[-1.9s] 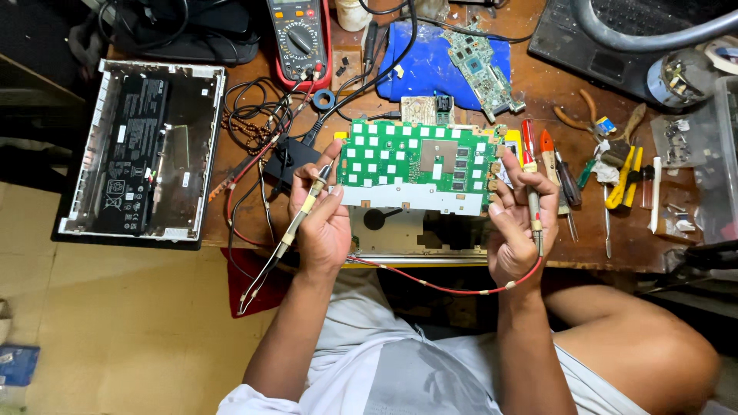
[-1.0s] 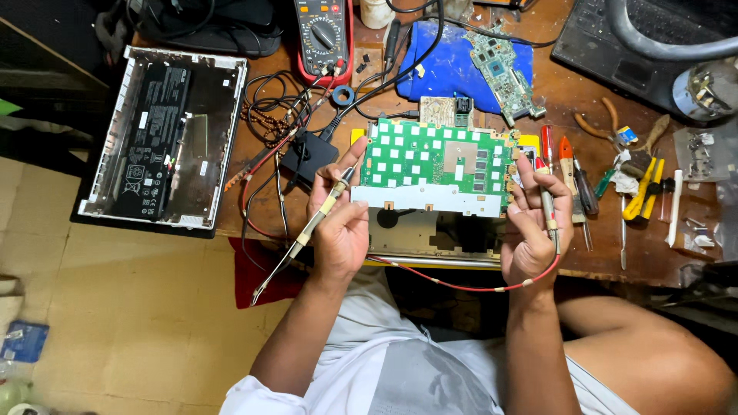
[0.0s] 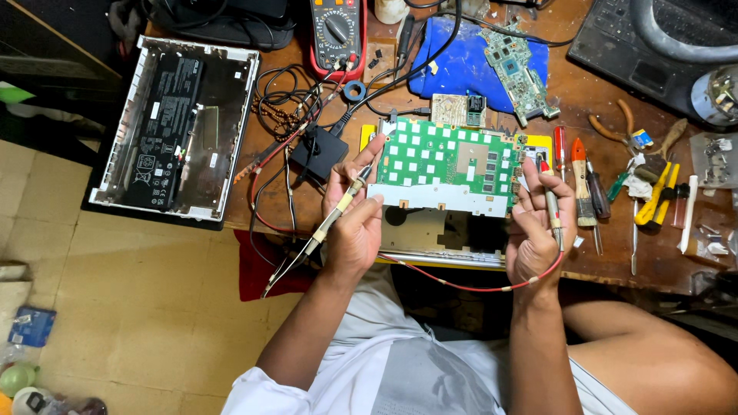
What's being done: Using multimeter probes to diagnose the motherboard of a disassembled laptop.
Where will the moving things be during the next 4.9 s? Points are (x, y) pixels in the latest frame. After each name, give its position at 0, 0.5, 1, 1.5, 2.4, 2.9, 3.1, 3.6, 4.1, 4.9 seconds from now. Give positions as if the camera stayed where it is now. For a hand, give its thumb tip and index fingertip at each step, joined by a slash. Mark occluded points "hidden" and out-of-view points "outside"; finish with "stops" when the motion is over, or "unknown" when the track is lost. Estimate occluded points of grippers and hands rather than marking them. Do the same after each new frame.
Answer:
green laptop motherboard: (445, 165) (446, 177) (443, 185) stops
red multimeter probe: (551, 206) (532, 212) (519, 218) (450, 217) (412, 226) (411, 228) (412, 228) (484, 227) (475, 227) (474, 225)
black multimeter probe with yellowish tape: (339, 209) (345, 197) (360, 201) (336, 178) (352, 178) (353, 177) (353, 177) (400, 198) (408, 193) (406, 194)
left hand: (383, 199)/(354, 182) (378, 194)/(368, 178) (379, 186)/(377, 181) (366, 188)/(365, 185) (374, 184)/(380, 188) (376, 183)/(380, 189) (376, 182)/(381, 187) (428, 191)/(434, 180) (438, 200)/(440, 189) (438, 200)/(438, 192)
right hand: (513, 208)/(545, 180) (507, 215)/(521, 183) (504, 214)/(511, 182) (440, 207)/(439, 182) (393, 212)/(396, 206) (393, 212)/(394, 205) (394, 212)/(395, 205) (461, 208)/(466, 202) stops

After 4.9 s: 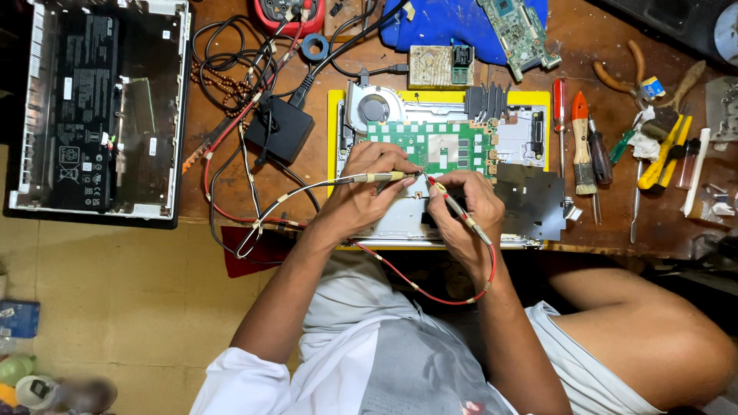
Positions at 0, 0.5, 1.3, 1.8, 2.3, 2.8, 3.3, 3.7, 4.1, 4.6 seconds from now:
red multimeter probe: (455, 207) (457, 208) (457, 209) (456, 209) (459, 210) (460, 210) (460, 209) (456, 193) stops
left hand: (413, 181)/(413, 173) (413, 182)/(414, 173) (413, 184)/(413, 175) (414, 183)/(414, 174) (416, 179)/(419, 170) (417, 181)/(417, 173) (418, 178)/(418, 171) (410, 158)/(417, 147) (410, 160)/(417, 151) (410, 161)/(417, 153)
right hand: (435, 187)/(440, 184) (435, 187)/(439, 183) (435, 188)/(439, 185) (435, 188)/(440, 184) (436, 189)/(442, 185) (437, 188)/(442, 184) (437, 188)/(443, 182) (433, 174)/(436, 159) (434, 172)/(433, 152) (432, 172)/(430, 155)

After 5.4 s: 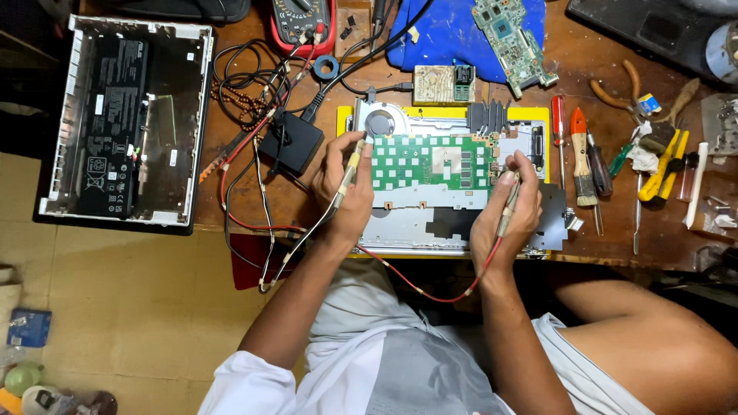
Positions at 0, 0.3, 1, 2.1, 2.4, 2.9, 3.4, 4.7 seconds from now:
green laptop motherboard: (431, 171) (431, 171) (456, 191) (438, 187) (439, 185) (445, 187) (440, 183) (440, 181)
red multimeter probe: (509, 205) (512, 189) (551, 216) (501, 232) (503, 234) (521, 240) (503, 228) (512, 243)
black multimeter probe with yellowish tape: (348, 173) (343, 171) (347, 192) (316, 182) (317, 183) (324, 190) (325, 187) (360, 192)
left hand: (366, 151)/(363, 138) (362, 144)/(358, 133) (378, 163)/(378, 147) (341, 158)/(343, 149) (340, 161)/(343, 151) (349, 171)/(351, 159) (351, 162)/(351, 152) (399, 187)/(400, 179)
right hand: (510, 177)/(515, 153) (496, 161)/(506, 141) (518, 203)/(530, 178) (472, 220)/(492, 188) (472, 218)/(495, 189) (495, 210)/(520, 185) (470, 217)/(496, 182) (505, 221)/(500, 195)

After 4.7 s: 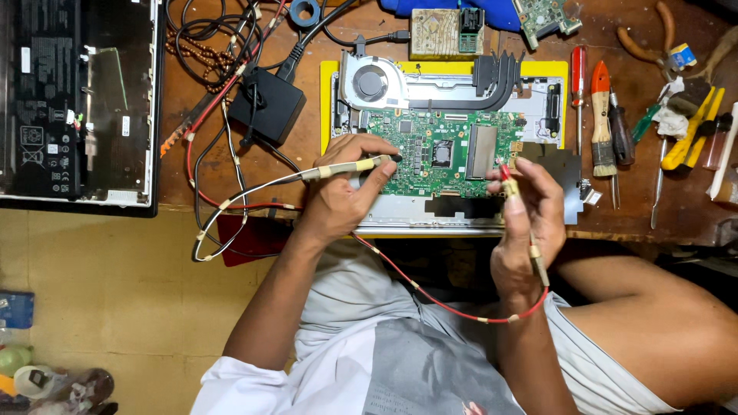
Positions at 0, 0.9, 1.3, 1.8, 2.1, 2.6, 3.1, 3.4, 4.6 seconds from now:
red multimeter probe: (524, 225) (455, 223) (454, 223) (456, 219) (456, 219) (477, 216) (474, 218) (473, 220) (432, 189)
black multimeter probe with yellowish tape: (348, 167) (370, 176) (371, 177) (371, 179) (371, 179) (321, 161) (318, 163) (321, 160) (343, 161)
left hand: (393, 161)/(395, 151) (409, 177)/(411, 171) (411, 178)/(412, 175) (410, 177)/(411, 174) (409, 178)/(411, 175) (354, 147)/(357, 143) (357, 145)/(357, 144) (360, 144)/(362, 143) (376, 151)/(376, 151)
right hand: (517, 200)/(511, 169) (429, 197)/(433, 194) (428, 196)/(432, 191) (429, 193)/(432, 190) (429, 193)/(431, 190) (441, 193)/(446, 188) (440, 194)/(445, 189) (440, 194)/(445, 188) (408, 167)/(406, 159)

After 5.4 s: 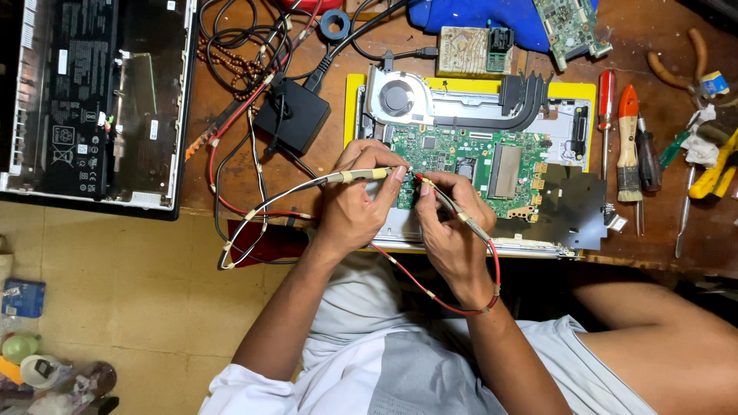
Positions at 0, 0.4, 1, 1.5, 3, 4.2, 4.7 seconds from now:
red multimeter probe: (452, 206) (452, 207) (452, 207) (450, 180) (434, 174) (437, 171) (449, 170)
black multimeter probe with yellowish tape: (364, 174) (365, 175) (364, 174) (338, 133) (348, 138) (348, 133) (352, 138)
left hand: (400, 166)/(399, 168) (400, 166)/(399, 168) (400, 166)/(400, 168) (378, 124)/(380, 126) (385, 125)/(385, 136) (386, 125)/(388, 137) (392, 126)/(391, 135)
right hand: (430, 186)/(427, 177) (430, 186)/(428, 179) (430, 185)/(428, 178) (430, 156)/(437, 143) (412, 153)/(411, 145) (416, 148)/(414, 143) (427, 148)/(427, 145)

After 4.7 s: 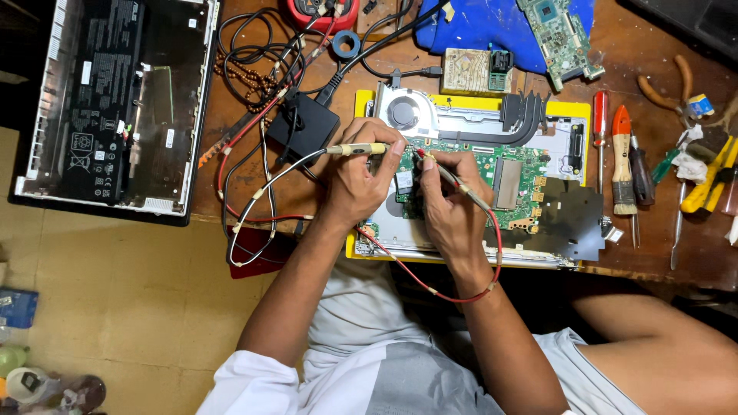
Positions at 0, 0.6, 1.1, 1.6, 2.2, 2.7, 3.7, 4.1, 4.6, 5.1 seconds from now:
red multimeter probe: (453, 181) (447, 181) (441, 185) (542, 213) (551, 232) (605, 230) (562, 238) stops
black multimeter probe with yellowish tape: (362, 149) (366, 148) (365, 150) (363, 143) (378, 176) (380, 182) (500, 173) (501, 170) (508, 168) (509, 167)
left hand: (401, 138)/(399, 147) (403, 141)/(400, 148) (405, 143)/(400, 148) (409, 138)/(407, 143) (416, 165)/(415, 151) (419, 167)/(415, 157) (540, 176)/(537, 172) (538, 176)/(529, 176) stops
right hand: (433, 159)/(433, 157) (430, 160)/(429, 154) (426, 164)/(428, 161) (515, 180)/(522, 169) (541, 208)/(553, 200) (596, 194)/(605, 187) (546, 208)/(556, 204) (542, 208)/(551, 205) stops

